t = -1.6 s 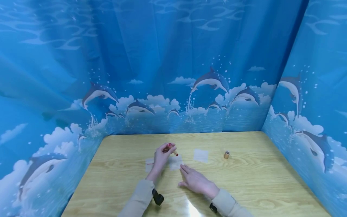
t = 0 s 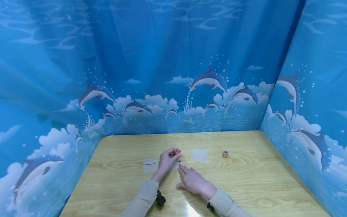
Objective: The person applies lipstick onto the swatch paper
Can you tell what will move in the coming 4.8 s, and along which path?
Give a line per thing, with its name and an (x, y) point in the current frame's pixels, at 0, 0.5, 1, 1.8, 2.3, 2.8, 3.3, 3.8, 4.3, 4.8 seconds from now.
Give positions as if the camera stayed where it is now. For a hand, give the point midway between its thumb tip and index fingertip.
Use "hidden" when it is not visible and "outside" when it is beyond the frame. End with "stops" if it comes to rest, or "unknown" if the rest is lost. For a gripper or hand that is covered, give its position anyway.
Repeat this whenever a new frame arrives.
red lipstick in gold tube: (178, 156) (177, 156) (176, 156) (172, 156) (171, 156) (169, 156) (168, 156) (164, 152) (158, 151) (156, 152)
left hand: (180, 153) (180, 153) (178, 154) (175, 153) (173, 154) (172, 154) (170, 154) (165, 148) (157, 147) (155, 148)

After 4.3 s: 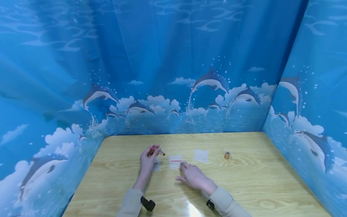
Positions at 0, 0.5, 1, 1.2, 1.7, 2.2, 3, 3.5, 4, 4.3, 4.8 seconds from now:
red lipstick in gold tube: (159, 151) (158, 152) (159, 152) (160, 151) (166, 145) (179, 142) (197, 144) (202, 149) (204, 151) stops
left hand: (159, 147) (157, 149) (158, 147) (160, 146) (167, 142) (181, 138) (200, 141) (205, 146) (207, 148) stops
right hand: (178, 173) (181, 168) (194, 163) (199, 162) (205, 166) unknown

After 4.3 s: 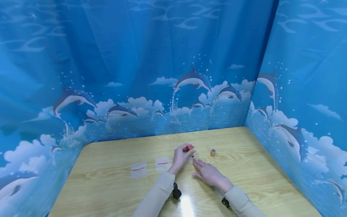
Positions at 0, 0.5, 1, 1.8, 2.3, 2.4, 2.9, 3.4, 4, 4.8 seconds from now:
red lipstick in gold tube: (191, 152) (192, 151) (191, 152) (189, 151) (187, 151) (186, 151) (185, 150) (183, 150) (181, 151) (172, 148)
left hand: (194, 149) (195, 149) (194, 149) (192, 148) (190, 149) (189, 149) (187, 148) (185, 148) (184, 148) (173, 144)

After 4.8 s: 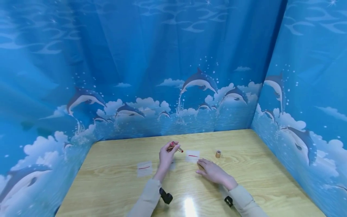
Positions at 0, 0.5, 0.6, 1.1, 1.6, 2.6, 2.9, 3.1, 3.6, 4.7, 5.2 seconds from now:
red lipstick in gold tube: (178, 148) (172, 151) (172, 151) (170, 153) (172, 153) (182, 153) (181, 155) (180, 156) (180, 158) stops
left hand: (178, 144) (172, 146) (171, 146) (167, 147) (168, 149) (178, 153) (180, 156) (180, 158) (180, 162) stops
right hand: (197, 167) (197, 166) (196, 166) (195, 164) (189, 163) (182, 154) (182, 152) (181, 153) (179, 155) stops

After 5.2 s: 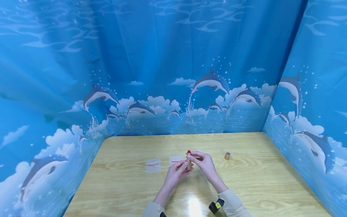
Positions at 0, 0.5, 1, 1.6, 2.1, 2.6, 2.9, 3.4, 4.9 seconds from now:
right hand: (188, 155) (188, 156) (187, 156) (188, 156) (187, 156) (188, 156) (187, 156) (187, 156) (223, 143)

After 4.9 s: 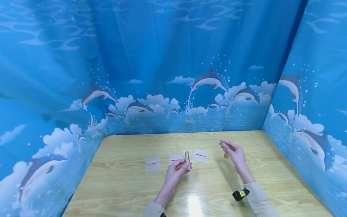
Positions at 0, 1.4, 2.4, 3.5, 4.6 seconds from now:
gold lipstick cap: (227, 155) (227, 154) (220, 149) (207, 151) (198, 156)
right hand: (222, 142) (226, 154) (216, 149) (204, 151) (194, 156)

